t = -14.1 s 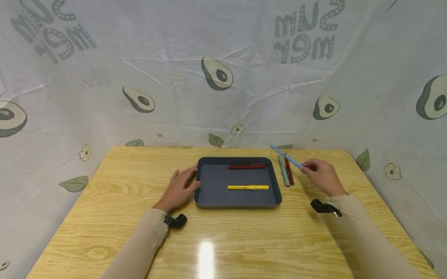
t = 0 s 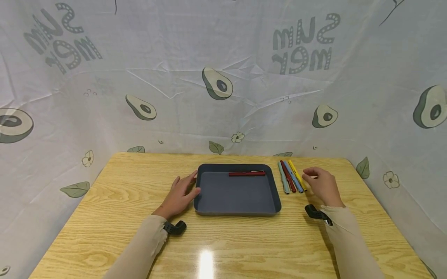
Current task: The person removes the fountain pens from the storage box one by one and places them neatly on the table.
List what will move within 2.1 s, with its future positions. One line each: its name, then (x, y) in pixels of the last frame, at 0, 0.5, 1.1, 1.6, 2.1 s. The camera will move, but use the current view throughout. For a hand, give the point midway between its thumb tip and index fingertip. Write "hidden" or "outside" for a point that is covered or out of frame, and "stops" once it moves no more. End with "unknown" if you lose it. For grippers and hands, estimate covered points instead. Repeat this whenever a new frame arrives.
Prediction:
right hand: (306, 173) (303, 172) (303, 172) (298, 170) (286, 171)

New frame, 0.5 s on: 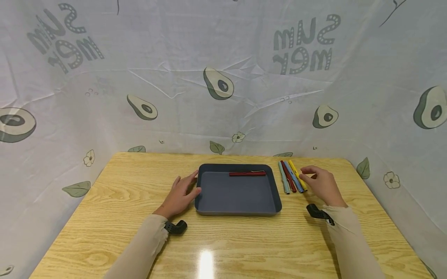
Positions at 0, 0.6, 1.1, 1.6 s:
right hand: (304, 173) (304, 172) (298, 170) (286, 171)

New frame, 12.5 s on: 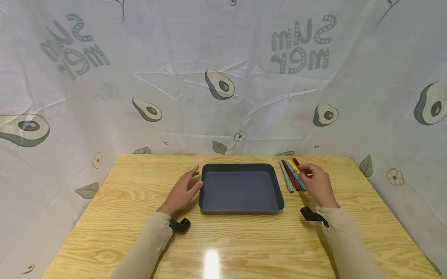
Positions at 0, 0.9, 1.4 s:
left hand: (205, 174) (189, 169) (187, 170)

